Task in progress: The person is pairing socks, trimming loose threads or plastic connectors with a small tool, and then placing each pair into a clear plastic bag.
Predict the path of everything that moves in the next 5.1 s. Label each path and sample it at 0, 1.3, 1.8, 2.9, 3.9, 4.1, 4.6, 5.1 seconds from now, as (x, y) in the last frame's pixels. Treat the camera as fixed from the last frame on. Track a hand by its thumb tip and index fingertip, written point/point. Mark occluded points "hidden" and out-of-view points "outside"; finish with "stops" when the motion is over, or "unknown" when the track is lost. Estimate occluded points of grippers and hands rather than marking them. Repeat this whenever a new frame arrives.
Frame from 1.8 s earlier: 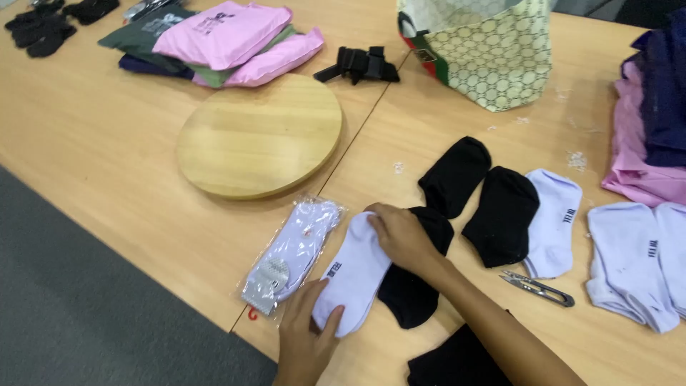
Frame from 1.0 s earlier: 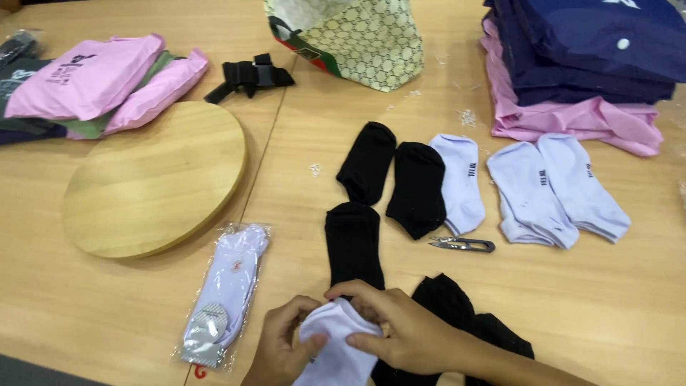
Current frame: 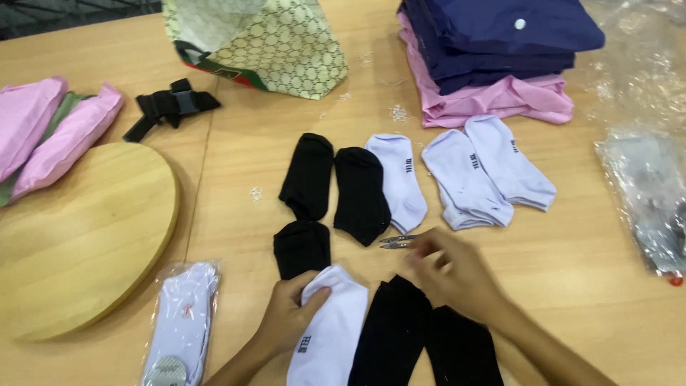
lavender ankle sock pair: (328, 330) (306, 282) (501, 254) (590, 203) (647, 290) (630, 285) (626, 300) (606, 297)
left hand: (330, 288)/(332, 295) (337, 268)/(335, 258) (497, 214)/(494, 207) (568, 161)/(561, 141) (643, 266)/(652, 233) (642, 258)/(643, 239) (636, 276)/(640, 268) (648, 273)/(645, 267)
right hand: (411, 257)/(410, 253) outside (675, 252)/outside (601, 272)/(594, 251) (685, 341)/outside outside outside outside

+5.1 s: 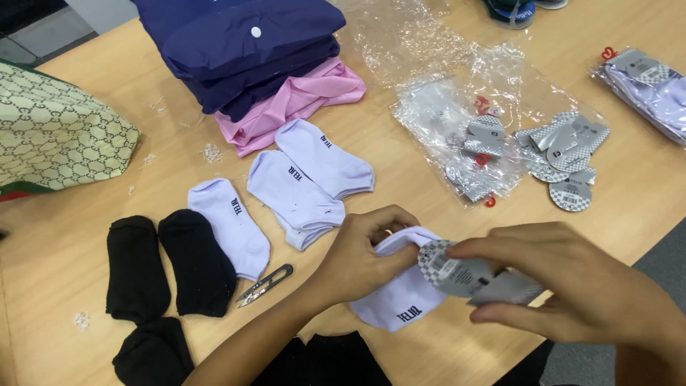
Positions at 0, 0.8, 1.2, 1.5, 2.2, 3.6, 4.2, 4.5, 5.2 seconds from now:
lavender ankle sock pair: (401, 284) (408, 279) (395, 281) (399, 247) (354, 244) (232, 355) (254, 366) (256, 373) (260, 372)
grey checkered label card: (472, 273) (427, 259) (420, 260) (426, 251) (376, 215) (204, 343) (222, 353) (217, 357) (226, 351)
clear plastic bag: (492, 99) (492, 99) (492, 99) (492, 99) (492, 99) (492, 99) (493, 103) (493, 103) (480, 186)
grey checkered label card: (483, 136) (483, 136) (483, 136) (483, 136) (483, 136) (483, 136) (484, 139) (481, 139) (458, 160)
small red plastic hook: (482, 160) (482, 160) (482, 160) (482, 160) (482, 160) (482, 160) (482, 164) (482, 168) (468, 177)
left hand: (421, 246)/(421, 237) (423, 251)/(422, 248) (412, 242)/(420, 236) (406, 230)/(410, 225) (360, 238)/(346, 249) (213, 349)/(202, 324) (234, 348)/(232, 331) (237, 350)/(234, 334) (240, 347)/(242, 332)
right hand: (472, 322)/(447, 254) (440, 271)/(428, 214) (419, 269)/(410, 222) (428, 258)/(424, 210) (384, 227)/(403, 163) (482, 156)/(493, 158) (482, 153)/(498, 159) (473, 155)/(482, 146) (460, 171)/(480, 175)

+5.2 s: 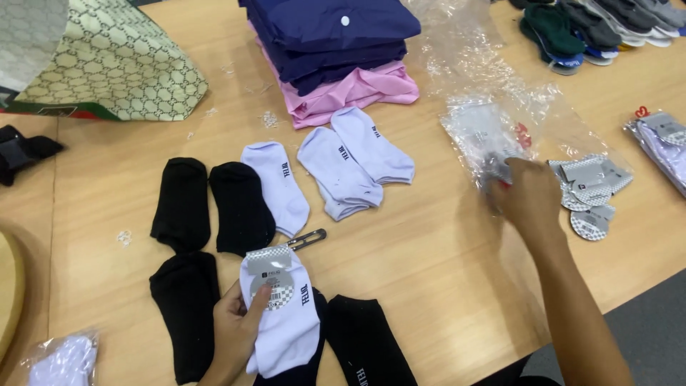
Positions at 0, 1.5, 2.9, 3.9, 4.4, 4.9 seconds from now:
lavender ankle sock pair: (281, 316) (273, 310) (360, 275) (540, 289) (520, 273) (512, 278)
grey checkered label card: (272, 278) (562, 229) stops
clear plastic bag: (509, 198) (423, 217) (430, 220) (397, 233) (394, 251) (399, 253)
grey checkered label card: (495, 169) (400, 251) hidden (357, 238) (361, 246) (376, 246)
small red plastic hook: (503, 186) (378, 268) hidden (328, 246) (328, 244) (342, 245)
left hand: (269, 289)/(270, 279) (263, 308)/(249, 273) (356, 263)/(342, 222) (433, 264)/(453, 204) (430, 278)/(454, 209) (448, 286)/(469, 211)
right hand: (496, 180)/(512, 187) (418, 281)/(404, 241) (473, 296)/(464, 270) (538, 254)/(529, 260) (508, 249)/(509, 255) (491, 254)/(492, 265)

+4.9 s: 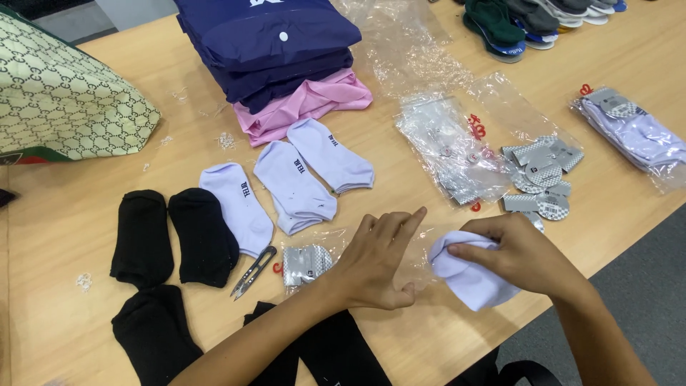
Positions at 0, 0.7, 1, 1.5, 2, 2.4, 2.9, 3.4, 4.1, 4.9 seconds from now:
lavender ankle sock pair: (472, 270) (448, 291) (466, 274) (473, 304) (408, 269) (395, 262) (393, 257) (386, 281) (432, 271) (456, 317)
clear plastic bag: (362, 261) (337, 260) (360, 259) (351, 228) (371, 213) (357, 205) (363, 213) (363, 232) (384, 277) (245, 256)
grey checkered label card: (308, 265) (291, 259) (308, 253) (306, 241) (353, 248) (341, 246) (343, 235) (364, 231) (403, 227) (404, 342)
small red plastic hook: (278, 268) (255, 259) (267, 263) (290, 270) (320, 278) (303, 274) (302, 259) (337, 239) (369, 287) (411, 352)
small round size sticker: hidden hidden (339, 264) (354, 242) (374, 213) (359, 211) (358, 225) hidden hidden (233, 257)
left hand: (413, 287)/(422, 211) (421, 302)/(476, 261) (304, 224)/(286, 204) (279, 210)/(276, 211) (329, 318)/(323, 240) (321, 292)/(309, 243) (320, 276)/(302, 250) (272, 242)/(279, 214) (299, 326)/(335, 250) (199, 230)/(225, 213)
right hand: (449, 249)/(453, 260) (434, 263)/(425, 253) (456, 265)/(450, 262) (456, 308)/(451, 258) (381, 262)/(371, 253) (371, 257)/(354, 253) (353, 273)/(347, 263) (382, 260)/(381, 248) (388, 242)/(383, 224) (435, 294)/(431, 274)

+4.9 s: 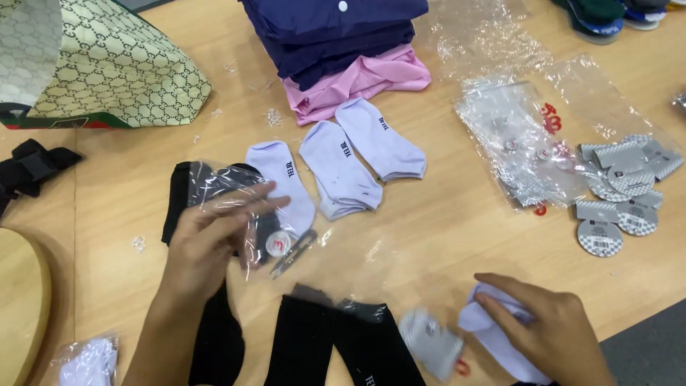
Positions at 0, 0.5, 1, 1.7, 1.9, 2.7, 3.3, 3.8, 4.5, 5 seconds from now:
lavender ankle sock pair: (504, 330) (556, 324) (581, 375) (465, 242) (469, 236) (479, 243) (479, 243) (479, 243) (479, 243) (476, 250)
clear plastic bag: (289, 241) (332, 219) (359, 257) (382, 263) (382, 263) (385, 271) (376, 267) (377, 263) stops
small round size sticker: (279, 243) (314, 225) (330, 247) (343, 253) (344, 257) (342, 261) (454, 213) (565, 166) (556, 186) hidden
left hand: (248, 212)/(273, 196) (282, 228)/(284, 208) (310, 241)/(288, 201) (319, 248)/(313, 230) (331, 255)/(328, 240) (325, 256)/(333, 244) (324, 254)/(335, 241) (326, 254)/(336, 241) (327, 255)/(336, 242) (324, 257)/(328, 257)
right hand: (485, 305)/(482, 281) (557, 321)/(558, 261) (585, 366)/(563, 327) (463, 283)/(482, 246) (457, 270)/(470, 248) (343, 265)/(333, 254) (362, 247)/(359, 247) (562, 170)/(562, 171) (536, 181)/(546, 173) (463, 225)/(472, 183)

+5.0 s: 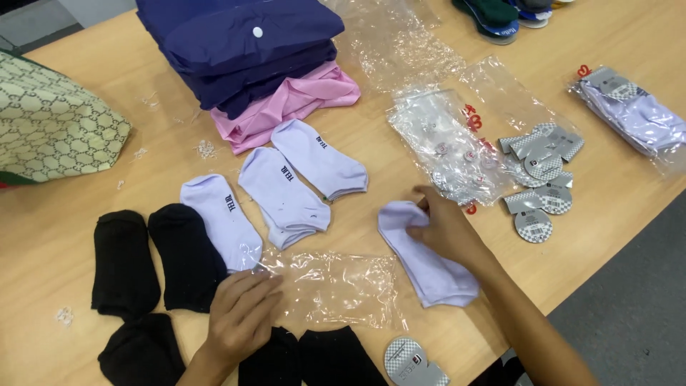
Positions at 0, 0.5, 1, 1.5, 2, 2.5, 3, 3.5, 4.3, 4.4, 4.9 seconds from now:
grey checkered label card: (414, 365) (419, 383) outside (391, 330) (333, 322) (328, 317) (325, 314) (338, 310) (317, 296) (312, 294) (297, 267)
small red plastic hook: hidden outside (433, 365) (430, 322) (364, 309) (360, 308) (369, 292) (348, 203) stops
left hand: (275, 296)/(280, 295) outside/(425, 346) outside/(429, 363) (414, 359)/(386, 306) (358, 343)/(339, 290) (354, 330)/(326, 289) (356, 333)/(326, 284) (355, 324)/(335, 293) (341, 318)/(311, 261) (336, 314)/(303, 258) (287, 271)/(275, 241)
right hand: (411, 232)/(413, 190) (456, 240)/(468, 219) (517, 336)/(512, 337) (444, 339)/(434, 301) (365, 313)/(366, 306) (366, 310)/(367, 309) (373, 301)/(376, 299) (343, 316)/(336, 282) (406, 221)/(417, 191) (401, 223)/(415, 188) (398, 226)/(405, 197)

